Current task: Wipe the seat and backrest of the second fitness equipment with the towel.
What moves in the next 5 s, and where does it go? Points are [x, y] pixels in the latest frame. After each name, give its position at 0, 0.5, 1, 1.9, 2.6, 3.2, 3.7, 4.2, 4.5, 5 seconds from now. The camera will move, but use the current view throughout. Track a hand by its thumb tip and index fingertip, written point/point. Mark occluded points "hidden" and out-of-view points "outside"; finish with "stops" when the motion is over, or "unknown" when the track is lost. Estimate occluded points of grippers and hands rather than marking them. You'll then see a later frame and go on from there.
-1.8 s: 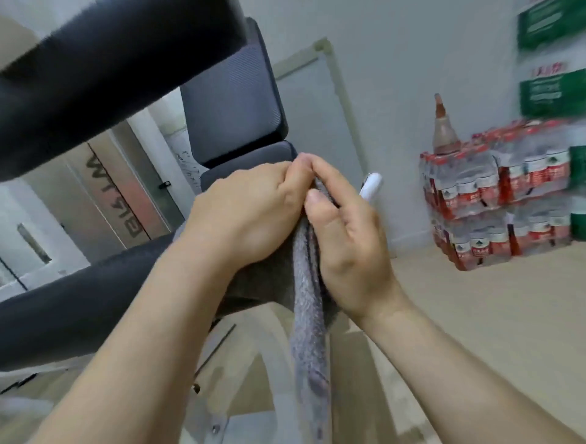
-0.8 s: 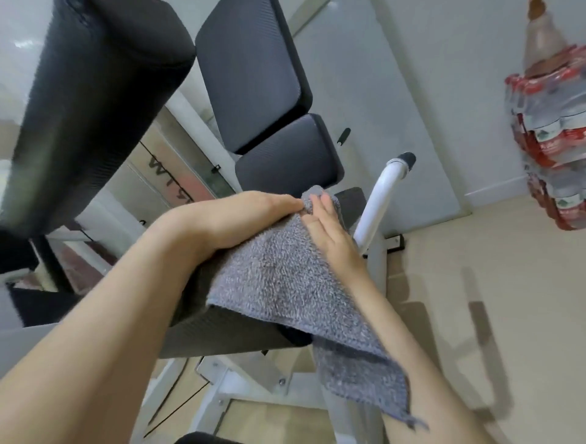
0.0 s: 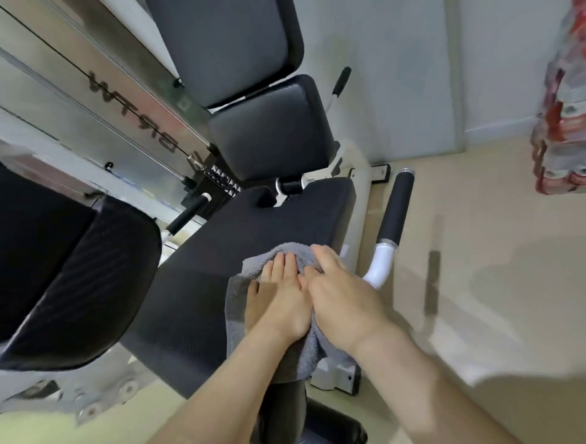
gray towel: [288, 307] [306, 242] [319, 202] [280, 233] [250, 226] [256, 213] [253, 212] [249, 239] [231, 241] [201, 239]
left hand: [300, 273]/[288, 246] [322, 210]/[307, 195] [335, 177]/[321, 173] [266, 232]/[248, 232] [230, 213]/[212, 218] [225, 201]/[230, 213] [226, 196]/[230, 209] [256, 243]/[237, 254] [230, 246]/[207, 256] [190, 233]/[173, 249]
right hand: [313, 276]/[310, 258] [325, 206]/[328, 202] [337, 168]/[341, 149] [262, 218]/[250, 222] [230, 207]/[224, 212] [229, 192]/[233, 202] [232, 190]/[234, 198] [258, 231]/[255, 239] [226, 229]/[215, 237] [194, 230]/[184, 236]

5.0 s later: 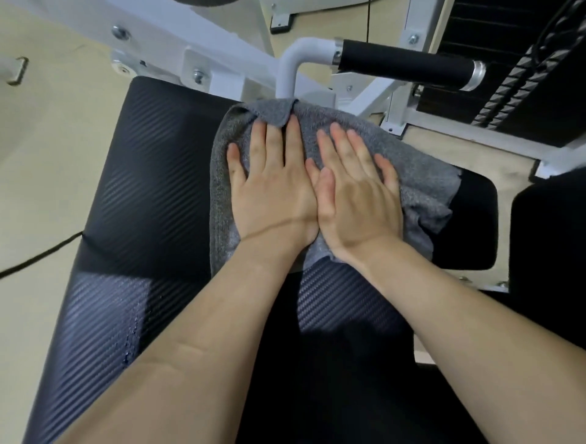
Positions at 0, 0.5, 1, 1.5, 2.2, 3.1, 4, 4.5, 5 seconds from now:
gray towel: [316, 183] [339, 167] [393, 170] [413, 190] [404, 168] hidden [396, 187] [249, 121] [209, 99]
left hand: [317, 162]/[290, 116] [335, 114]/[319, 122] [384, 156]/[366, 154] [431, 158]/[403, 160] [417, 146]/[406, 167] unknown
right hand: [326, 168]/[324, 126] [356, 110]/[351, 137] [407, 148]/[402, 163] [428, 185]/[449, 153] [430, 170]/[431, 173] unknown

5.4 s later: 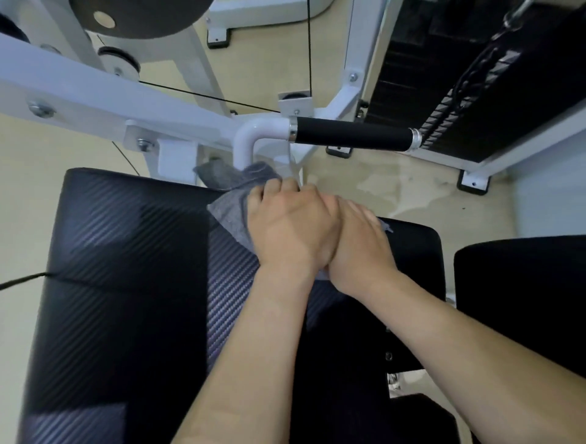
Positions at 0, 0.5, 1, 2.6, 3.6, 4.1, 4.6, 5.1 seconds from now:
gray towel: [275, 211] [371, 233] [418, 267] [385, 263] [373, 316] outside outside outside
left hand: [320, 190]/[310, 210] [355, 210]/[343, 217] [452, 254]/[431, 249] [424, 293]/[440, 243] [408, 362]/[421, 317] outside outside/[418, 409] outside/[433, 401]
right hand: [311, 245]/[311, 207] [382, 248]/[437, 234] [404, 273]/[460, 269] [418, 283]/[421, 284] [391, 390]/[380, 366] outside outside outside

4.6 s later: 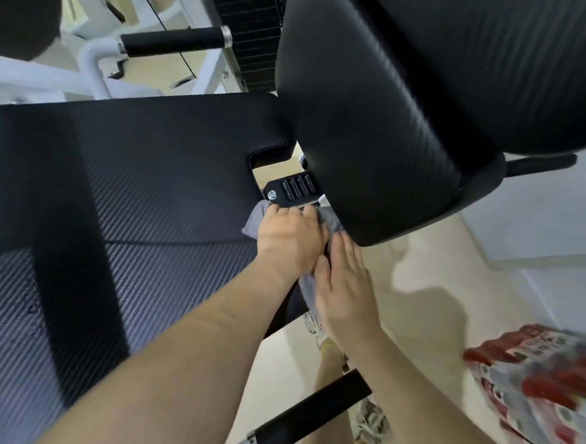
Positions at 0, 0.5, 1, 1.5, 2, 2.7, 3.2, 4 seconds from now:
gray towel: [302, 243] [328, 256] [310, 281] [254, 322] [308, 271] [255, 333] [205, 360] [95, 443]
left hand: [322, 224]/[307, 220] [334, 218]/[315, 209] [325, 296]/[329, 252] [237, 359]/[233, 299] [315, 281]/[313, 238] [233, 362]/[248, 308] [224, 393]/[217, 334] outside/[42, 434]
right hand: [320, 257]/[331, 229] [347, 239]/[345, 250] [324, 287]/[301, 290] [256, 361]/[270, 382] [320, 330]/[328, 306] [288, 349]/[300, 319] [214, 369]/[187, 323] outside/[74, 433]

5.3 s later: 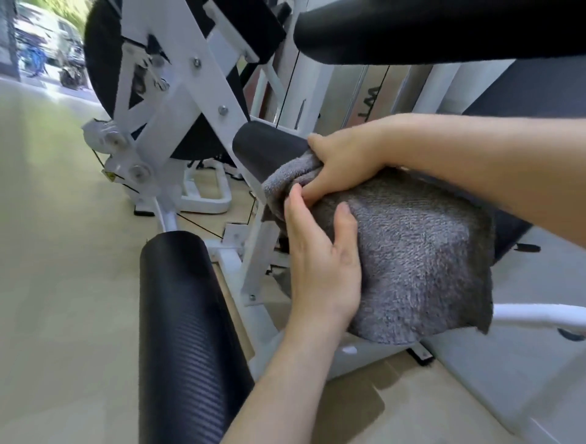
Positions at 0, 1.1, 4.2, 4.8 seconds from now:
gray towel: [398, 247] [278, 152] [453, 294] outside
left hand: [346, 202]/[302, 176] [248, 125]/[247, 128] [487, 304]/[481, 286] outside
right hand: [290, 205]/[312, 163] [245, 121]/[261, 121] [497, 289]/[495, 287] outside

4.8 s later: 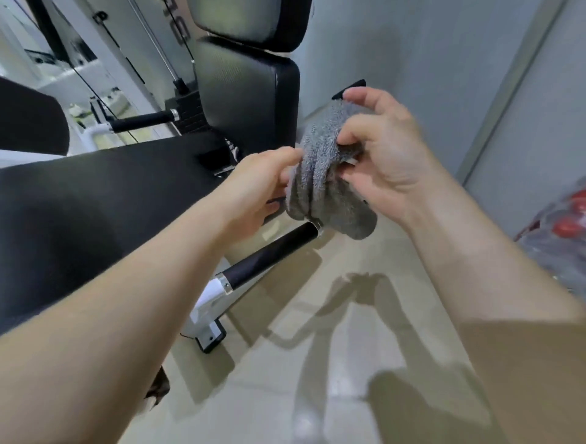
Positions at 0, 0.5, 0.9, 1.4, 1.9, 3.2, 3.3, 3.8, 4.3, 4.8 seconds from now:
gray towel: [322, 169] [360, 174] hidden hidden hidden hidden hidden hidden outside outside
left hand: [313, 158]/[319, 169] [297, 83]/[336, 96] unknown
right hand: [339, 143]/[338, 98] [412, 25]/outside unknown

